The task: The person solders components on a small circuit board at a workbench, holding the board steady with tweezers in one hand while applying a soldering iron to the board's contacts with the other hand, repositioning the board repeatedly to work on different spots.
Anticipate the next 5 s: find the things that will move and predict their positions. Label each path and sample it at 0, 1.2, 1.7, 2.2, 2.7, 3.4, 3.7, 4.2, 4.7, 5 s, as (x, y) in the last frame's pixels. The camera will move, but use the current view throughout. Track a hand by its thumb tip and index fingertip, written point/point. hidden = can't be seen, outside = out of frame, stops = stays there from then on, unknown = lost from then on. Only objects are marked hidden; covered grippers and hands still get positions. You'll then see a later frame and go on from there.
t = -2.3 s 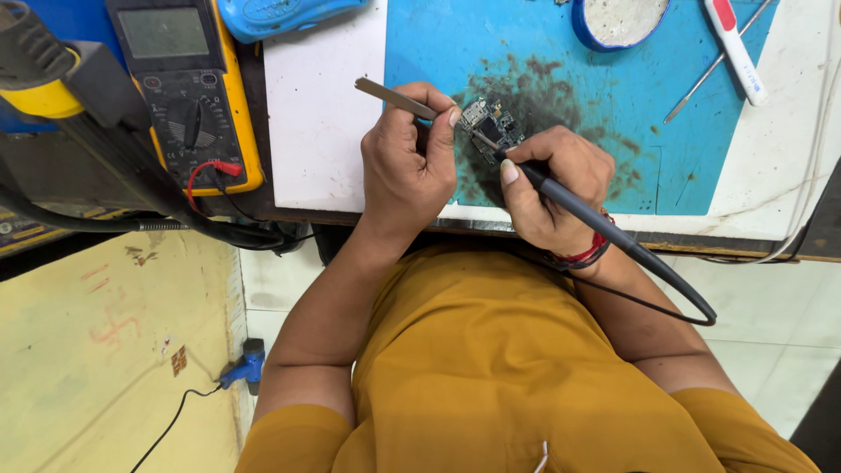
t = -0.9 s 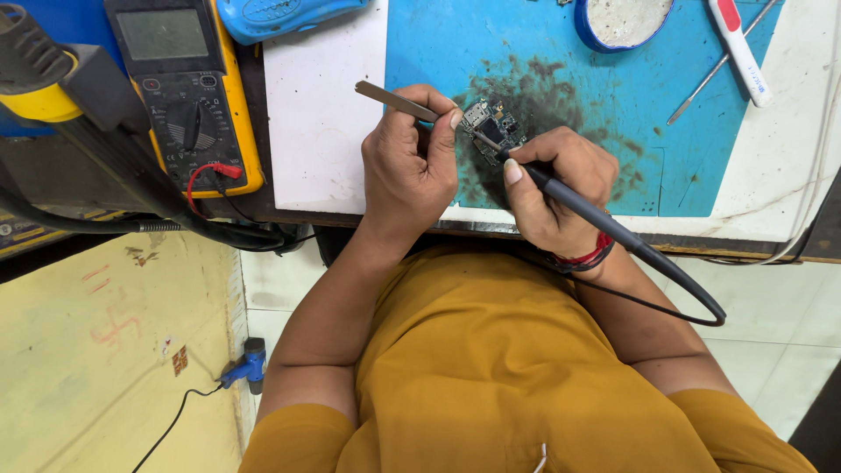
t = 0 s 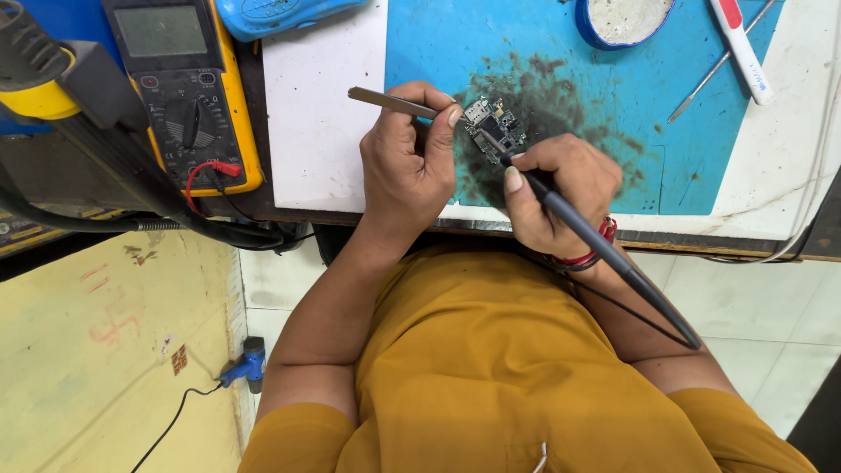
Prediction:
dark gray soldering iron: (560, 206) (548, 211) (556, 205) (542, 154) (582, 188) (576, 190) stops
right hand: (514, 167)/(527, 163) (502, 167)/(516, 164) (510, 155)/(519, 137) (516, 133)/(532, 86) (531, 151)/(536, 150) (522, 151)/(528, 154) stops

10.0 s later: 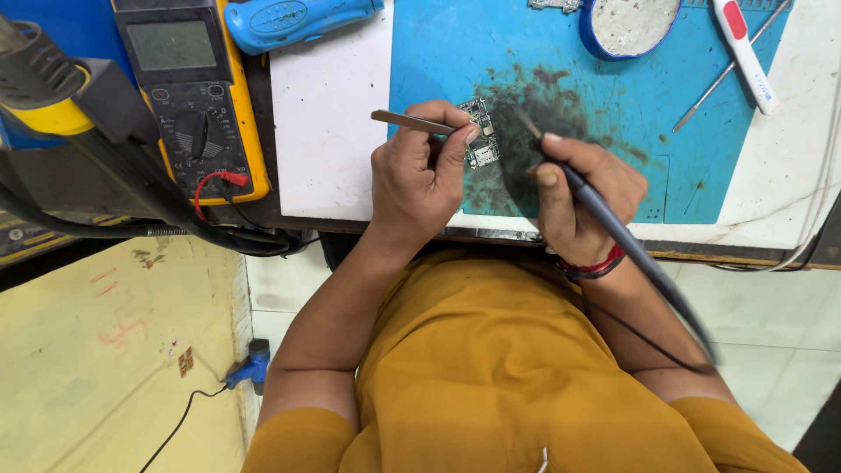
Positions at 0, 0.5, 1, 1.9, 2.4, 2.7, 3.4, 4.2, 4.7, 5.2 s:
small circuit board: (478, 133) (480, 133) (481, 133) (471, 132) (474, 131) (491, 121) stops
metal tweezers: (428, 126) (438, 129) (438, 129) (368, 127) (371, 125) (393, 120) (425, 124) stops
dark gray soldering iron: (589, 198) (577, 214) (573, 215) (517, 163) (510, 159) (534, 153) (578, 207) stops
left hand: (471, 126)/(461, 118) (475, 126)/(466, 121) (475, 127)/(463, 122) (415, 119)/(399, 107) (418, 118)/(402, 107) (444, 117)/(429, 104) (467, 124)/(453, 116) stops
right hand: (538, 159)/(552, 139) (530, 166)/(539, 173) (527, 169)/(536, 175) (494, 177)/(497, 113) (468, 168)/(501, 103) (477, 152)/(531, 95) (528, 169)/(531, 169) stops

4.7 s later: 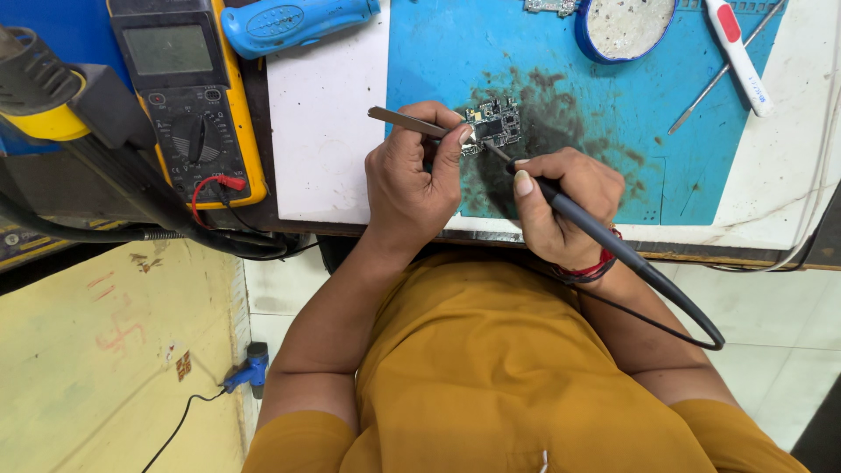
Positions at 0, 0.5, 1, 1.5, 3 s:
metal tweezers: (422, 126) (421, 125) (421, 124) (418, 120) (393, 124)
left hand: (466, 125)/(453, 120) (463, 125)/(451, 121) (464, 124)/(452, 120) (460, 120)/(448, 115) (442, 124)/(428, 112)

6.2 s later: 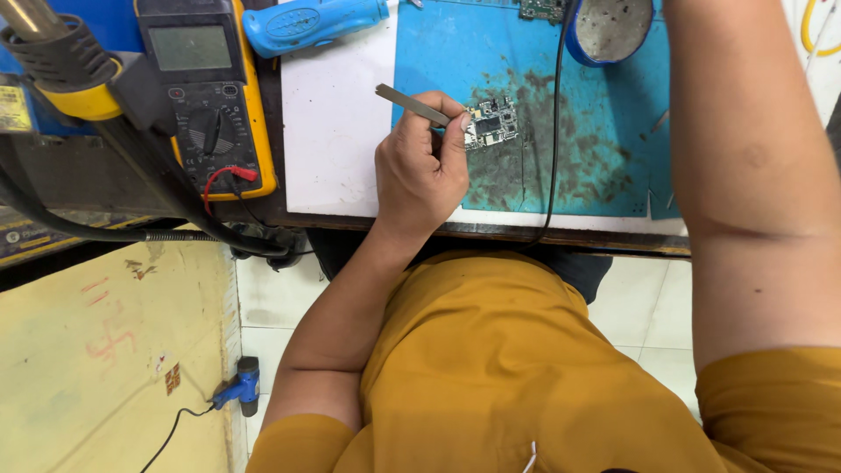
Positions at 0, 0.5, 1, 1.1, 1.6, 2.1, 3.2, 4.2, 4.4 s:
metal tweezers: (424, 110) (430, 111) (423, 116) (420, 117) (419, 129) stops
dark gray soldering iron: hidden hidden hidden (651, 109) (570, 216) (560, 225) (558, 226) (552, 226) (550, 227)
left hand: (463, 115)/(452, 112) (469, 117)/(455, 115) (462, 120)/(453, 118) (461, 120)/(451, 117) (463, 129)/(454, 126) stops

